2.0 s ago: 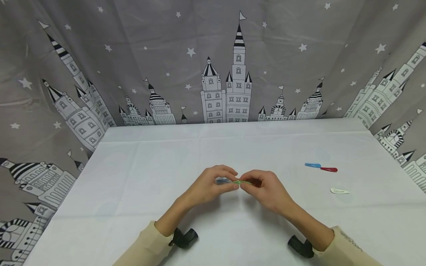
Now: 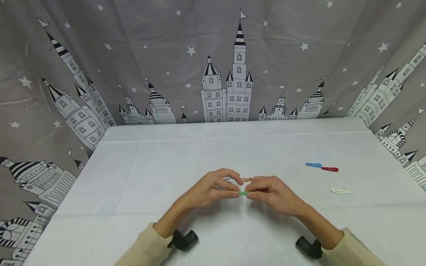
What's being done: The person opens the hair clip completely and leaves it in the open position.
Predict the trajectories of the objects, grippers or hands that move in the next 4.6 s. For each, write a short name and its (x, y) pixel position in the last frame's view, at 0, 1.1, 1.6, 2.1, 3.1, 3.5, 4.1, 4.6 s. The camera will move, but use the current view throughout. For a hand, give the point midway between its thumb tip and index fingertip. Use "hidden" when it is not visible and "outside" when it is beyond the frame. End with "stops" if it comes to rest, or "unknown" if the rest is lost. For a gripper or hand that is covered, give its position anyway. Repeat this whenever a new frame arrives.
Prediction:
green hair clip: (243, 194) (237, 188) (230, 188) (225, 186) stops
left hand: (231, 195) (223, 190) (216, 190) (212, 186) stops
right hand: (237, 195) (234, 189) (228, 189) (224, 188) (225, 189) (225, 189) (229, 186) (246, 181)

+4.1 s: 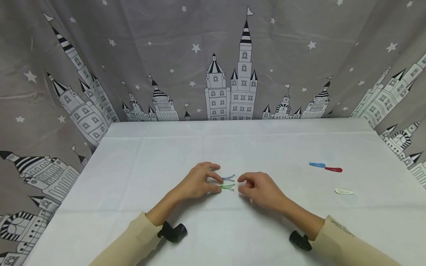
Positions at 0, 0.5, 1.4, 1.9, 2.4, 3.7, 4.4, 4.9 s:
left hand: (214, 186) (214, 185) (212, 178) (207, 174) (206, 176) unknown
right hand: (232, 185) (249, 181) (298, 170) (308, 159) (304, 160) (306, 168) (307, 167) (313, 172)

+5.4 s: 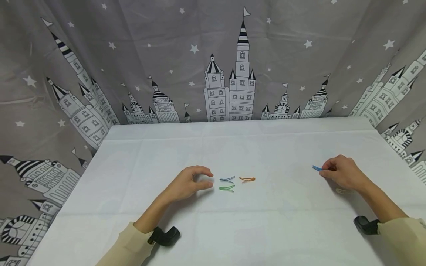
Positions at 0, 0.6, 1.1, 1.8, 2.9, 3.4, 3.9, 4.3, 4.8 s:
bright blue hair clip: (318, 168) (318, 167) (319, 166) (312, 159) (308, 163) (299, 165) (276, 174) (266, 182) (259, 186)
right hand: (313, 173) (313, 171) (314, 167) (306, 161) (301, 166) (291, 167) (269, 176) (260, 183) (252, 188)

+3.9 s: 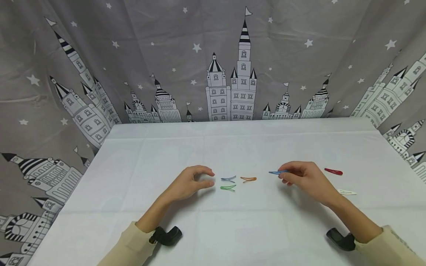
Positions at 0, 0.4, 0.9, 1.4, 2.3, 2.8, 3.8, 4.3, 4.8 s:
bright blue hair clip: (278, 173) (268, 180) (261, 185) (252, 188) (245, 193) (246, 191) (247, 188) (248, 188) (250, 190)
left hand: (206, 180) (206, 179) (209, 181) (222, 187) (232, 197) (231, 194) (235, 190) (235, 188) (236, 191)
right hand: (270, 175) (261, 182) (254, 187) (246, 189) (237, 193) (240, 193) (243, 192) (243, 193) (246, 193)

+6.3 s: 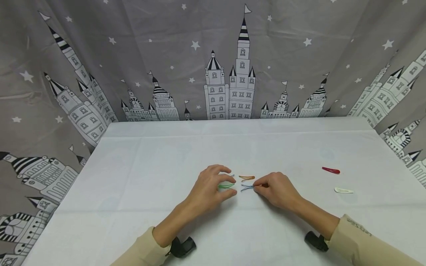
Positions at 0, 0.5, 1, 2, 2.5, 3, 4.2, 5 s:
right hand: (246, 188) (247, 188) (247, 188) (257, 181) (285, 175) (310, 170) (316, 172) (317, 172)

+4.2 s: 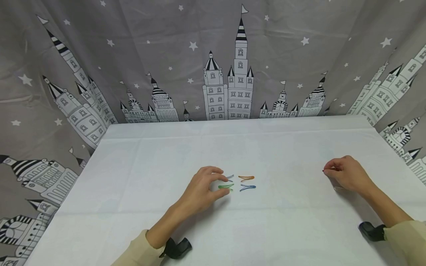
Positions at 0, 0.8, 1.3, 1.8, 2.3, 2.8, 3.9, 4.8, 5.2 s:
red hair clip: (324, 171) (324, 171) hidden hidden hidden (294, 175) (258, 186) (255, 187) (255, 190)
right hand: (315, 171) (316, 171) (315, 173) (314, 174) (307, 171) (289, 173) (254, 185) (249, 190) (247, 192)

